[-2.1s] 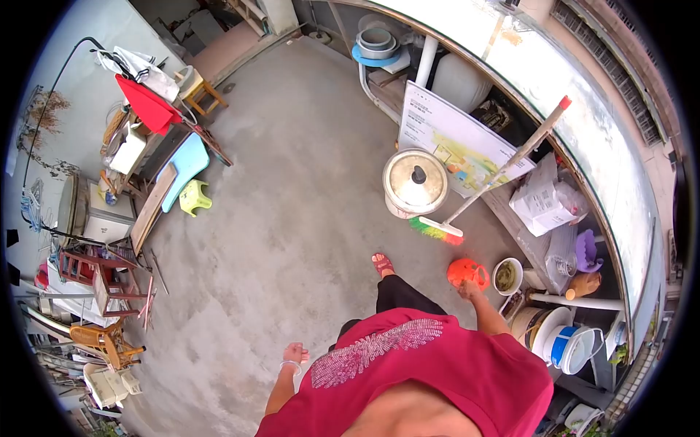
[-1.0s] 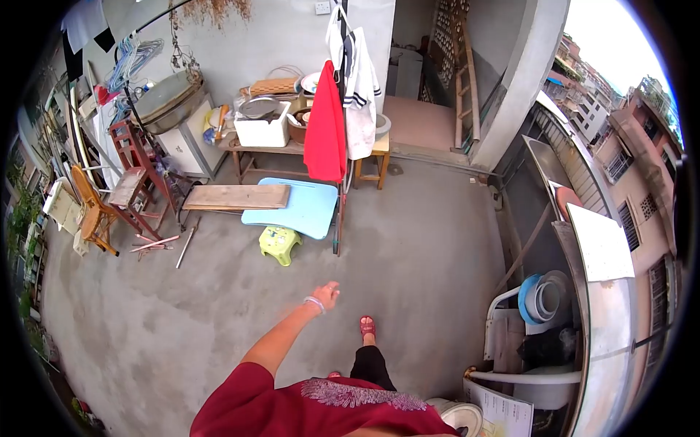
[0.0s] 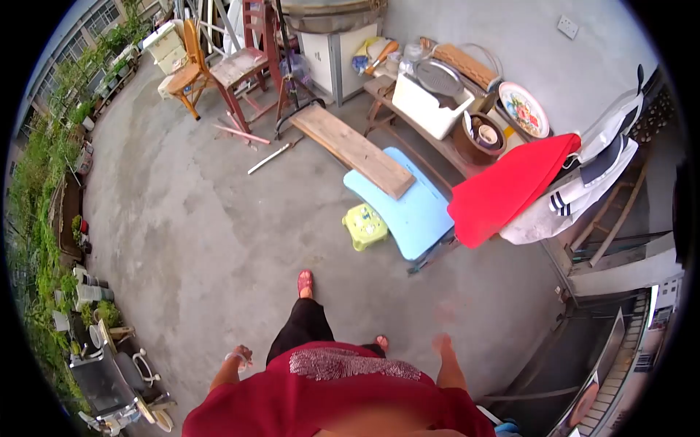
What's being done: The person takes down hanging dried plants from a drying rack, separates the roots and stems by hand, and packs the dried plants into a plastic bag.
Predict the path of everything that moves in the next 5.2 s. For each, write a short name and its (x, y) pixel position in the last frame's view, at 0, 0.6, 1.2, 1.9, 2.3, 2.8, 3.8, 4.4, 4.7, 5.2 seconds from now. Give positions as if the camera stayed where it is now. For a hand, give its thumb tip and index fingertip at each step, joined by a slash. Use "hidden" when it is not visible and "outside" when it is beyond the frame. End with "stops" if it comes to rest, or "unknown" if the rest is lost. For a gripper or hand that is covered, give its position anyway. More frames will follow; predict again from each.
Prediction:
left hand: (251, 353)/(254, 356) (268, 170)/(266, 155) (240, 48)/(227, 38) outside outside outside outside outside outside unknown
right hand: (429, 327)/(429, 325) (376, 227)/(375, 223) (382, 168)/(382, 168) (393, 42)/(396, 41) outside unknown

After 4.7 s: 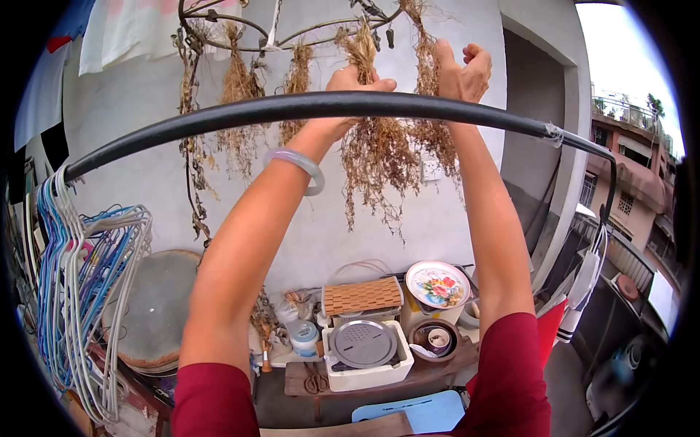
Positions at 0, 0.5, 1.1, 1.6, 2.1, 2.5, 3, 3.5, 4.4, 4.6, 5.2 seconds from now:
bunch of golden-brown dried plants with roots: (377, 137) (383, 158) (342, 172) (339, 240) (305, 281) (306, 283) (293, 273) (310, 176) (310, 154) (311, 155) (315, 229)
round metal clip drying hanger: (290, 24) (290, 24) (246, 26) (276, 36) (343, 32) (343, 32) (343, 32) (343, 32) (330, 10) stops
left hand: (392, 82)/(370, 88) (412, 75)/(386, 81) (342, 96)/(347, 111) (357, 187)/(345, 201) (323, 245)/(310, 246) (320, 252)/(315, 249) (301, 222)/(303, 216) (310, 95)/(293, 99) (303, 69)/(296, 79) (302, 68)/(295, 74) (318, 173)/(301, 183)
right hand: (441, 42)/(474, 46) (400, 98)/(408, 94) (341, 49)/(336, 57) (366, 37)/(364, 44) (367, 99)/(375, 93) (325, 80)/(334, 74) (329, 108)/(327, 105) (321, 106)/(315, 97) (290, 22)/(304, 24) (287, 23)/(302, 35) (337, 10)/(349, 16)

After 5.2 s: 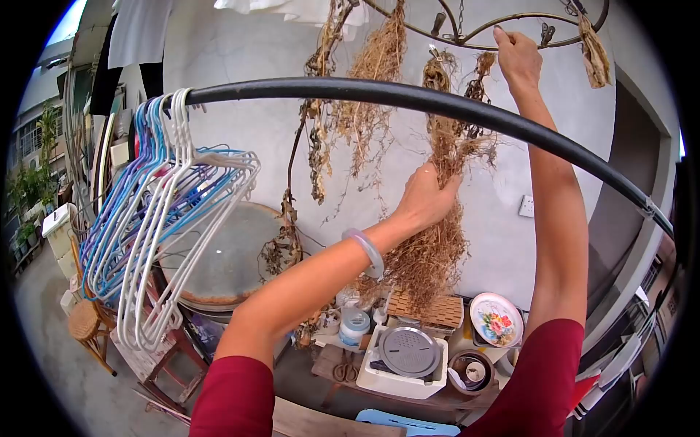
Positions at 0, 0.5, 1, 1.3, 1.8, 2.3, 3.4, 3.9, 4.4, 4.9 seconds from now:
bunch of golden-brown dried plants with roots: (432, 229) (396, 246) (341, 252) (333, 247) (378, 219) (439, 184) (415, 181) (400, 306) (423, 350) (414, 347)
round metal clip drying hanger: (481, 24) (467, 28) (447, 47) hidden hidden hidden (482, 35) hidden hidden hidden
left hand: (456, 179)/(434, 183) (419, 202)/(399, 197) (350, 209)/(341, 209) (345, 195)/(344, 188) (398, 153)/(386, 143) (460, 112)/(453, 113) (425, 120)/(421, 121) (413, 275)/(411, 269) (437, 324)/(434, 319) (432, 316)/(430, 315)
right hand: (495, 30)/(502, 38) (409, 54)/(436, 52) (377, 68)/(385, 63) (366, 68)/(373, 63) (421, 83)/(424, 83) (474, 105)/(477, 104) (440, 33)/(436, 49) (465, 183)/(453, 190) (446, 331)/(447, 317) (430, 339)/(444, 313)

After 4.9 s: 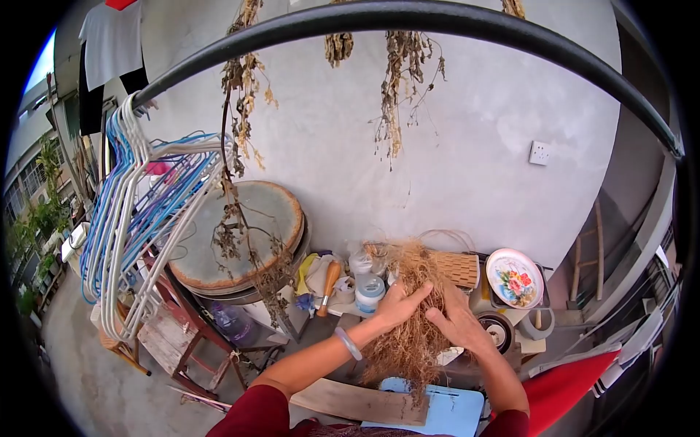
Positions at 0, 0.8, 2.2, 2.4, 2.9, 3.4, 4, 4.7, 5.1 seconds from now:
bunch of golden-brown dried plants with roots: (411, 319) (388, 341) (282, 366) (289, 359) (298, 366) (291, 377) (296, 391) outside outside
small bundle of dark dried leaves: (339, 46) (339, 46) (333, 55) (358, 51) (386, 45) (372, 60) (389, 197) (259, 436) outside
left hand: (429, 284)/(430, 282) (408, 338)/(405, 298) (275, 360)/(276, 355) (291, 350)/(296, 354) (299, 355)/(302, 351) (293, 368)/(292, 362) (292, 380)/(292, 372) (262, 431)/(262, 415) outside/(267, 423)
right hand: (427, 311)/(445, 279) (404, 350)/(402, 327) (342, 31)/(348, 22) (361, 28)/(365, 21) outside/(373, 5) (367, 26)/(368, 30) (391, 173)/(391, 177) (271, 433)/(276, 421) outside

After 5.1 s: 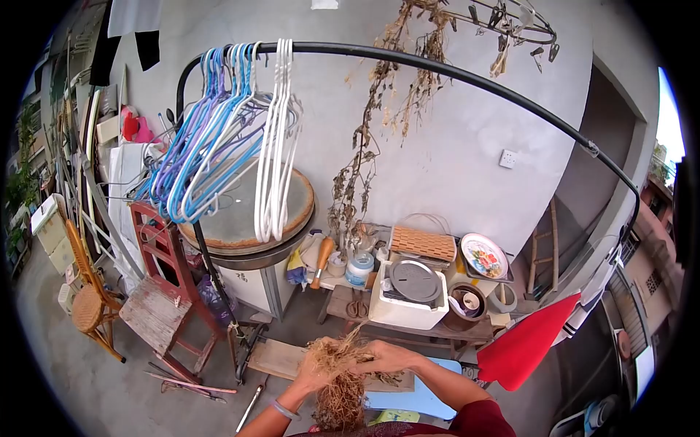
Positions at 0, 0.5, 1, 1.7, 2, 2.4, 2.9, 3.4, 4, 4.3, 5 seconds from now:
bunch of golden-brown dried plants with roots: (339, 388) (356, 360) (326, 359) (300, 369) (300, 372) (309, 370) (312, 375) (354, 429) outside outside (567, 376)
small bundle of dark dried leaves: (372, 366) (388, 342) (356, 339) (325, 343) (326, 345) (336, 345) (339, 349) (383, 418) outside hidden hidden
long dried leafy vine: (363, 137) (363, 137) (363, 137) (381, 154) (405, 154) (424, 183) (354, 187) (354, 187) (354, 187) (354, 187) hidden
left hand: (354, 362)/(341, 349) (366, 343)/(357, 332) (326, 339)/(321, 332) (291, 349)/(284, 344) (288, 350)/(284, 345) (303, 349)/(297, 345) (302, 355)/(297, 350) (364, 417)/(369, 405) (524, 435)/(521, 430) (535, 410)/(532, 414) (568, 349)/(560, 362)
right hand: (352, 370)/(350, 364) (370, 347)/(364, 331) (369, 276)/(367, 263) (370, 104)/(392, 100) (404, 113)/(394, 113) (427, 119)/(412, 120) (403, 252)/(406, 243) (370, 428)/(386, 401) outside unknown

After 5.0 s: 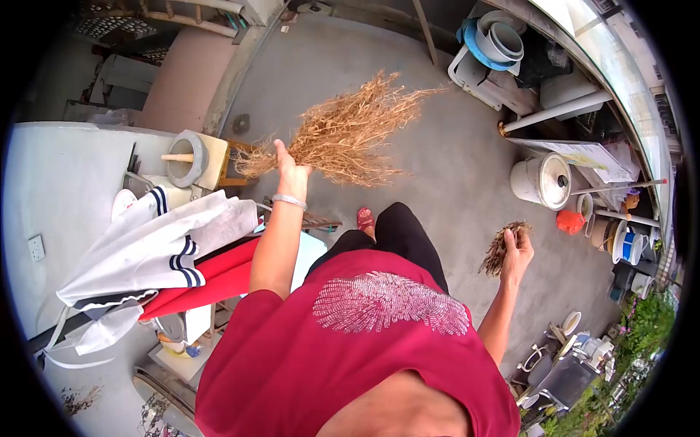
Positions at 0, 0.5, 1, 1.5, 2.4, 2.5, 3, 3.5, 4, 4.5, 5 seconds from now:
bunch of golden-brown dried plants with roots: (339, 137) (244, 82) (159, 49) (125, 45) (83, 128) (84, 139) (95, 160) (107, 189) (100, 210) (87, 207) (86, 202)
small bundle of dark dried leaves: (502, 248) (375, 16) outside (145, 11) (111, 54) (111, 60) (74, 135) (70, 183) (81, 233) (92, 257) (100, 267)
left hand: (274, 136)/(299, 138) (200, 95)/(209, 102) (146, 51)/(145, 58) (129, 41)/(124, 44) (82, 131)/(78, 138) (83, 142)/(80, 150) (93, 172)/(93, 181) (109, 209)/(113, 214) (105, 224)/(107, 231) (91, 223)/(93, 226) (87, 218)/(88, 219)
right hand: (508, 231)/(514, 227) (366, 7)/(369, 10) outside (141, 5)/(143, 11) (104, 53)/(105, 56) (105, 59)/(105, 61) (69, 143)/(71, 145) (70, 193)/(71, 193) (84, 240)/(85, 240) (91, 255)/(93, 256) (100, 251)/(100, 249)

